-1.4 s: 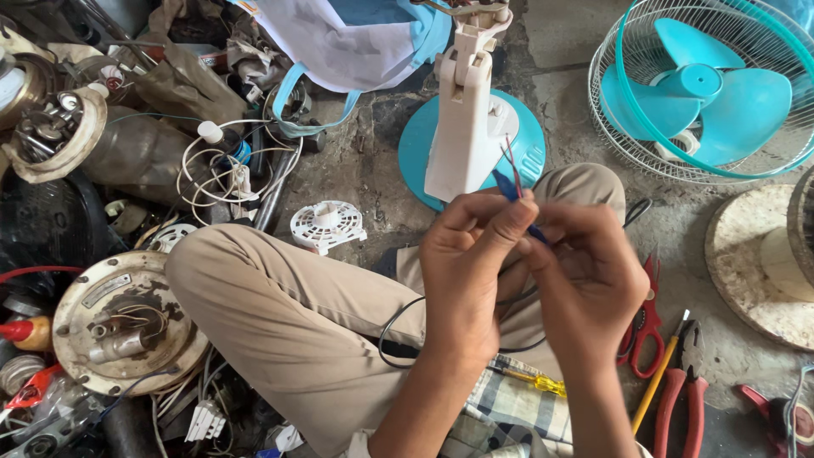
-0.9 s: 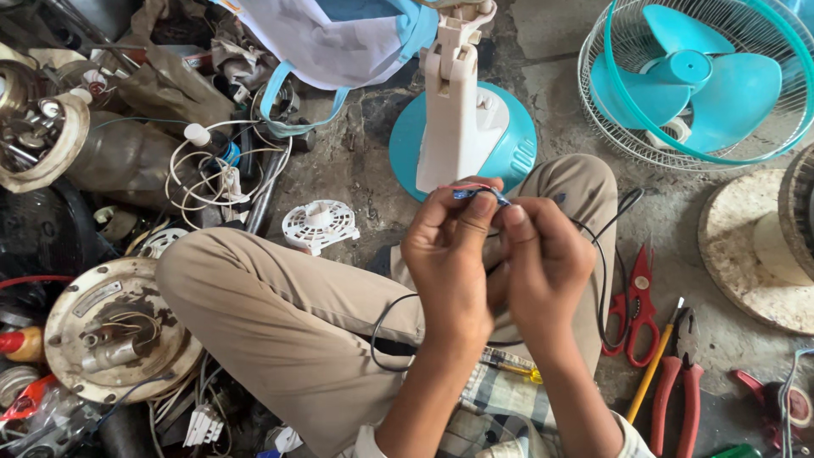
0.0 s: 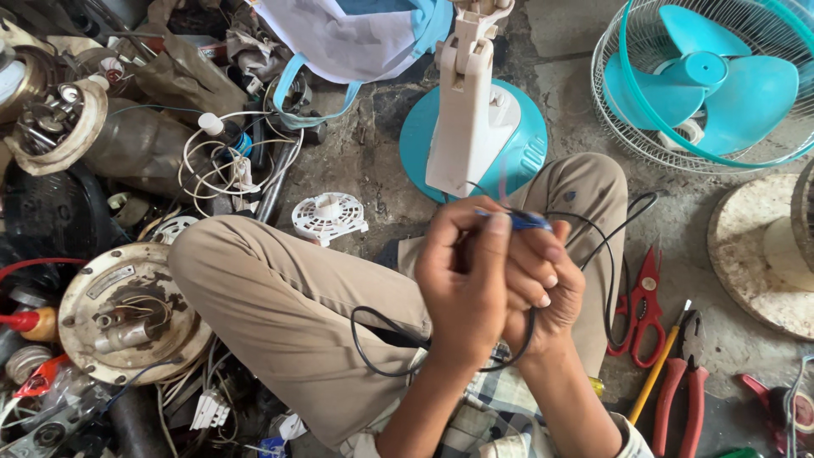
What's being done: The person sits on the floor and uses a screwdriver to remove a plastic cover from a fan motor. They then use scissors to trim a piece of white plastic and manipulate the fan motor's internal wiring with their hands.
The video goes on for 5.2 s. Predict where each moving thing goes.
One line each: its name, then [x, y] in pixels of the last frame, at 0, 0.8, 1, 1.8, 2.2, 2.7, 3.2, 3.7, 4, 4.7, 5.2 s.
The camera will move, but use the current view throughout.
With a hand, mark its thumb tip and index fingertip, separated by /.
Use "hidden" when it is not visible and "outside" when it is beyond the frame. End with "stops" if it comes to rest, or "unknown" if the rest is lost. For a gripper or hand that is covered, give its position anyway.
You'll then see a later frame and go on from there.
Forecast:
black electrical cable: [544, 232] [495, 224] [506, 234] [483, 241] [479, 246] [485, 243] [488, 242] [486, 244] [481, 245] [470, 213] [443, 215]
blue insulating tape strip: [521, 220] [473, 212] [485, 221] [457, 217] [463, 223] [459, 227] [466, 227] [461, 220] [457, 222] [453, 205] [450, 228]
left hand: [491, 217]/[487, 214] [466, 216]/[449, 226] [468, 219]/[454, 222] [436, 199]/[433, 194] [447, 216]/[448, 202] [430, 222]/[439, 185] [442, 226]/[447, 212] [434, 226]/[443, 193] [437, 218]/[445, 203] [436, 188]/[436, 190] [424, 181]/[423, 184]
right hand: [564, 229]/[552, 259] [505, 220]/[504, 213] [519, 227]/[517, 247] [475, 240]/[477, 231] [474, 249]/[477, 245] [478, 250]/[482, 239] [483, 248]/[488, 241] [480, 246]/[479, 242] [462, 245]/[469, 233] [456, 207]/[456, 202] [449, 224]/[456, 225]

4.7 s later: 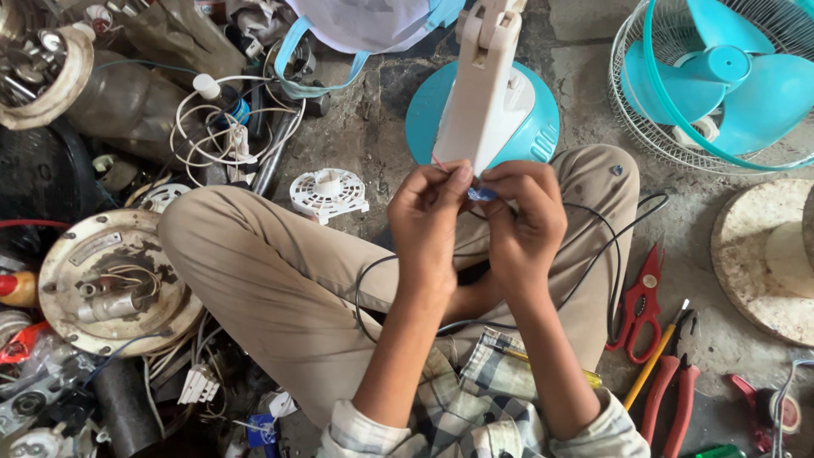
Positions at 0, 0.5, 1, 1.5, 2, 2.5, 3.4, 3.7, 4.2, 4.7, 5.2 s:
black electrical cable: [499, 204] [469, 203] [463, 220] [446, 232] [461, 250] [516, 244] [506, 245] [510, 246] [521, 238] [496, 276] [535, 241]
blue insulating tape strip: [481, 193] [478, 219] [476, 254] [469, 281] [491, 253] [511, 251] [508, 260] [502, 243] [505, 227] [498, 247] [520, 222]
left hand: [463, 173]/[462, 175] [449, 164]/[448, 167] [434, 144]/[430, 147] [406, 135]/[404, 139] [390, 154]/[387, 131] [448, 229]/[455, 235] [495, 241]/[501, 223] [494, 239]/[501, 219] [494, 243]/[501, 226] [495, 217]/[508, 212] [505, 212]/[509, 191]
right hand: [484, 196]/[486, 191] [475, 214]/[485, 216] [498, 267]/[489, 262] [491, 311]/[490, 308] [520, 262]/[512, 256] [534, 262]/[521, 257] [550, 307]/[555, 303] [511, 279]/[539, 247] [537, 245]/[542, 238] [492, 299]/[495, 301] [516, 253]/[529, 224]

